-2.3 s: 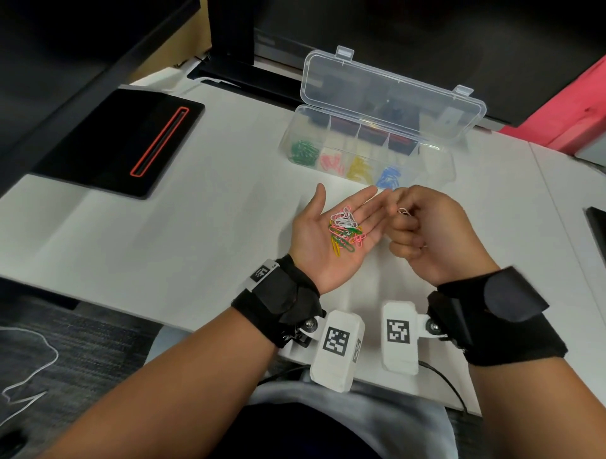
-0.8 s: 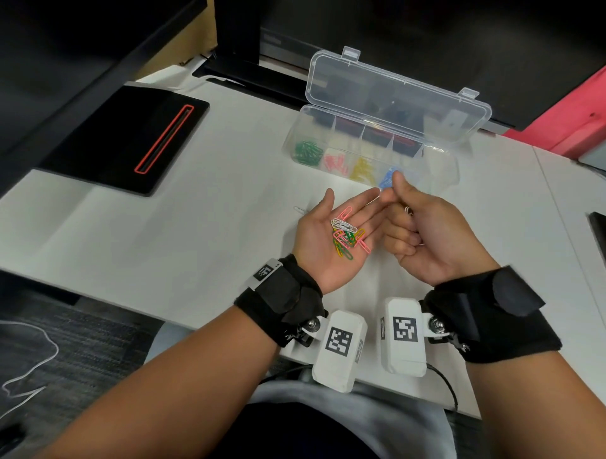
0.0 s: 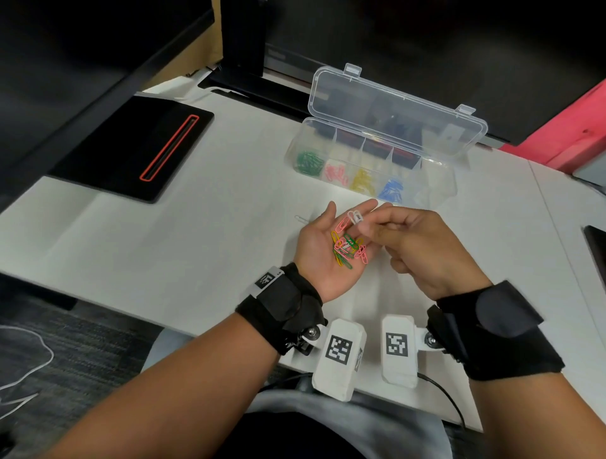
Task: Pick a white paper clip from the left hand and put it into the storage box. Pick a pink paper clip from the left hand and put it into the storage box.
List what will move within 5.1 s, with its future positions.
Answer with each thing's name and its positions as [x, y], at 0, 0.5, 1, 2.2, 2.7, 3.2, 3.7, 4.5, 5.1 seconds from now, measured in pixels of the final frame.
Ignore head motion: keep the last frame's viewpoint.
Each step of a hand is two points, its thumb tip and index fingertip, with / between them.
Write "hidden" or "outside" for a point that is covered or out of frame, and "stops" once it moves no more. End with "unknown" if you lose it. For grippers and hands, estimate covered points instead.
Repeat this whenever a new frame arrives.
bunch of mixed-color paper clips: [347, 246] [274, 217] [248, 208] [247, 210] [282, 224] [332, 246] [333, 240] [328, 240] [334, 241]
bunch of white paper clips: [355, 217] [398, 222] hidden hidden hidden hidden hidden hidden hidden
left hand: [337, 207]/[373, 212] [261, 183]/[296, 175] [230, 175]/[266, 165] [232, 178]/[266, 166] [265, 182]/[307, 179] [315, 201]/[358, 206] [326, 211]/[360, 207] stops
right hand: [363, 224]/[360, 226] [387, 193]/[396, 216] [294, 222]/[297, 224] [452, 129]/[455, 143] [380, 157]/[383, 185] [331, 268]/[325, 239] [348, 232]/[342, 235] [337, 243]/[331, 245] [397, 222]/[404, 229]

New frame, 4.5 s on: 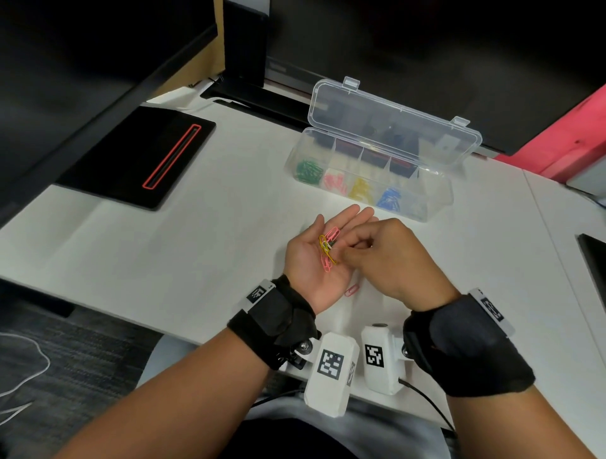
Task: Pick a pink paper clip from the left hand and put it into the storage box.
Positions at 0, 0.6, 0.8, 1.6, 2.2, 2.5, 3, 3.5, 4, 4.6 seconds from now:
bunch of pink paper clips: hidden hidden hidden hidden hidden hidden [343, 259] [339, 257] [365, 248] [404, 235]
right hand: [337, 251]/[330, 253] [395, 230]/[401, 237] [419, 226]/[422, 238] [457, 170]/[446, 162] [361, 203]/[351, 202] [337, 236]/[325, 235] [354, 230]/[333, 223] [384, 223]/[398, 235] [338, 254]/[351, 252] [393, 214]/[407, 236]

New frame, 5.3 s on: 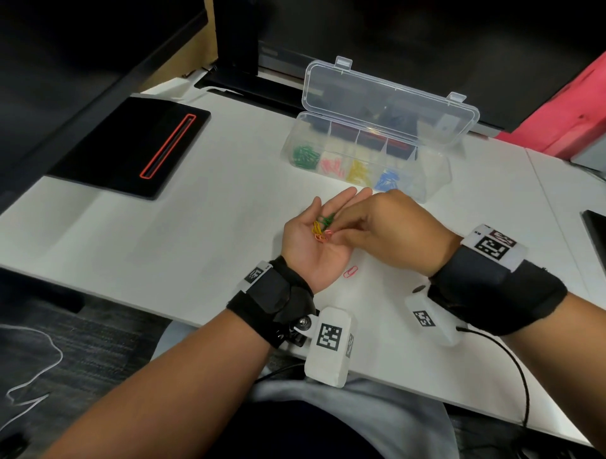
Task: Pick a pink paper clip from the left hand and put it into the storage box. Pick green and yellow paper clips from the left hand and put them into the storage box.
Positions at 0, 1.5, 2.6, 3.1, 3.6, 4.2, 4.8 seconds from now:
bunch of mixed-color paper clips: [322, 228] [318, 226] [277, 196] [292, 199] [326, 228] [322, 233] [320, 235]
bunch of pink paper clips: hidden [349, 231] [332, 165] stops
bunch of green paper clips: hidden hidden [284, 197] [295, 199] [329, 225] [327, 231] [323, 235]
left hand: [322, 202]/[357, 200] [321, 205]/[351, 199] [272, 170]/[300, 159] [286, 174]/[312, 168] [317, 198]/[354, 206] [314, 200]/[352, 204] [311, 201]/[348, 203]
right hand: [333, 236]/[323, 234] [321, 237]/[313, 236] [343, 91]/[342, 110] [312, 181]/[290, 180] [342, 210]/[332, 210] [404, 177]/[400, 184] [348, 219]/[345, 221]

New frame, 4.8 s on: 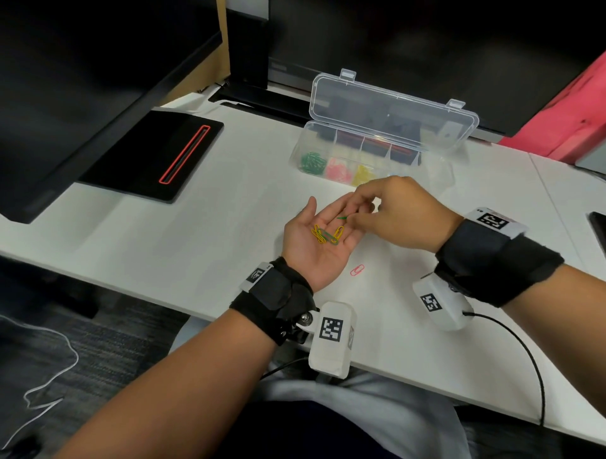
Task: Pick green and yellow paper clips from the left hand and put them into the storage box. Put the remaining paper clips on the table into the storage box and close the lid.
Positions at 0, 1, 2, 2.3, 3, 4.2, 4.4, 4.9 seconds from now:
bunch of mixed-color paper clips: [328, 235] [315, 233] [277, 213] [275, 213] [284, 218] [374, 146] hidden hidden
bunch of green paper clips: [330, 236] [319, 230] hidden hidden [313, 162] stops
left hand: [318, 202]/[354, 204] [310, 204]/[344, 202] [266, 183]/[299, 176] [260, 182]/[291, 176] [278, 187]/[311, 179] [298, 157]/[313, 154] [310, 176]/[321, 178] [322, 249]/[323, 243]
right hand: [353, 218]/[351, 220] [324, 235]/[323, 234] [352, 119]/[372, 145] [326, 66]/[330, 90] [305, 221]/[300, 221] [378, 150]/[376, 151] [373, 143]/[375, 149] [339, 223]/[325, 226]

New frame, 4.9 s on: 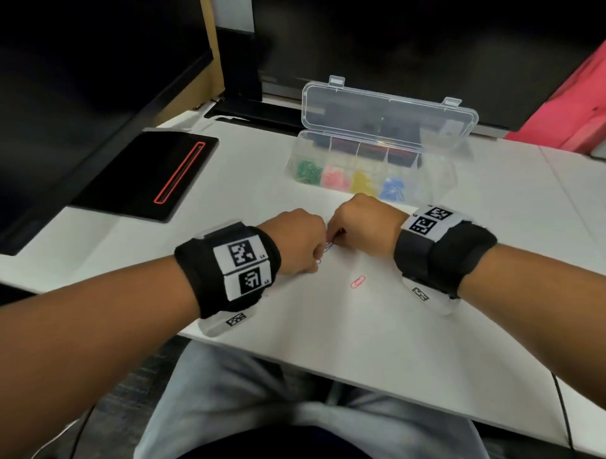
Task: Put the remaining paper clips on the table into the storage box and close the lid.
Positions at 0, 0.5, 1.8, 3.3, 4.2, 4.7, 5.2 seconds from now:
clear plastic storage box with hinged lid: [381, 148] [381, 148] [381, 148] [381, 148] [372, 183] [366, 182] [367, 176]
left hand: [319, 261]/[321, 255] [309, 279]/[309, 271] [367, 208]/[368, 204] [347, 143]/[329, 141] [334, 169]/[331, 165] [330, 190]/[335, 161] [327, 180]/[338, 149]
right hand: [337, 234]/[323, 237] [329, 254]/[324, 254] [364, 290]/[347, 278] [392, 112]/[382, 118] [425, 179]/[430, 173] [416, 181]/[439, 177] [417, 194]/[434, 179]

